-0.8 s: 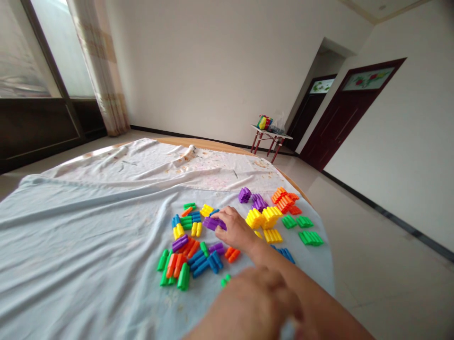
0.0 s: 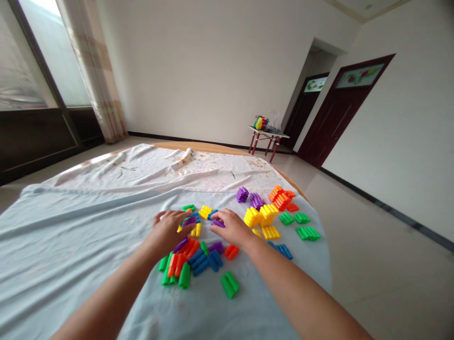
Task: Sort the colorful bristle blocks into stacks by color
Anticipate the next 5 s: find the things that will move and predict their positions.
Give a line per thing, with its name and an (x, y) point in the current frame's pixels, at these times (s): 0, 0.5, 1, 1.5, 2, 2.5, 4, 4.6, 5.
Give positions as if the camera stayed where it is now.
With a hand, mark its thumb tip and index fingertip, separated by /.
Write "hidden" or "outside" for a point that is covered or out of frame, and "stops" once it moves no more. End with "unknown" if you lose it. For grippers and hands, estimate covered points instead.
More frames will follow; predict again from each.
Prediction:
purple ridged block: (218, 224) (218, 228) (246, 193) (246, 203) (244, 206) hidden (250, 205) stops
bunch of blue blocks: (206, 263) (206, 263) (206, 263) (206, 263) (206, 263) (206, 263) (197, 260) (210, 251) (210, 254)
green double block: (230, 284) (230, 284) (230, 284) (230, 284) (230, 284) (230, 284) hidden (219, 240) (217, 238)
purple double block: (216, 248) (216, 248) (216, 248) (216, 248) (216, 248) (216, 248) (210, 230) stops
left hand: (191, 223)/(191, 215) (163, 214)/(166, 216) (164, 218)/(166, 221) (164, 219)/(166, 221) (164, 218)/(167, 221) (164, 218)/(167, 222) (173, 218)/(173, 225) stops
right hand: (212, 228)/(211, 218) (219, 233)/(208, 227) (243, 202)/(234, 189) (249, 206)/(241, 202) (244, 203)/(236, 204) (245, 204)/(239, 206) (194, 274)/(192, 255) (213, 245)/(213, 236) (206, 266)/(211, 249)

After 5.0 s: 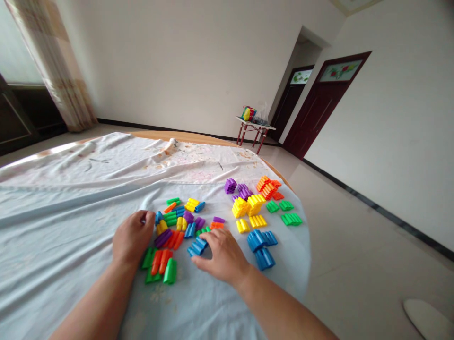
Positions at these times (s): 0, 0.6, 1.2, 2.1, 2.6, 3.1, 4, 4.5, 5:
bunch of blue blocks: (197, 247) (195, 258) (198, 258) (272, 234) (271, 238) stops
bunch of orange blocks: (161, 262) (161, 262) (161, 262) (161, 262) (161, 262) (161, 262) (179, 246) (178, 248) (177, 250)
bunch of green blocks: (160, 270) (160, 270) (160, 270) (160, 270) (160, 270) (160, 270) (160, 270) (168, 251) (174, 240)
left hand: (152, 214)/(153, 220) (158, 215)/(153, 213) (140, 220)/(132, 215) (148, 224)/(139, 218) (147, 224)/(139, 218) (145, 225)/(140, 221) (135, 227)/(139, 221) (140, 222)/(143, 220) (162, 227)/(162, 237)
right hand: (193, 261)/(199, 242) (194, 269)/(190, 252) (196, 272)/(194, 250) (278, 240)/(268, 225) (276, 237)/(265, 221) (216, 252)/(206, 243) (177, 267)/(171, 247) (175, 260)/(163, 246) (180, 249)/(170, 233)

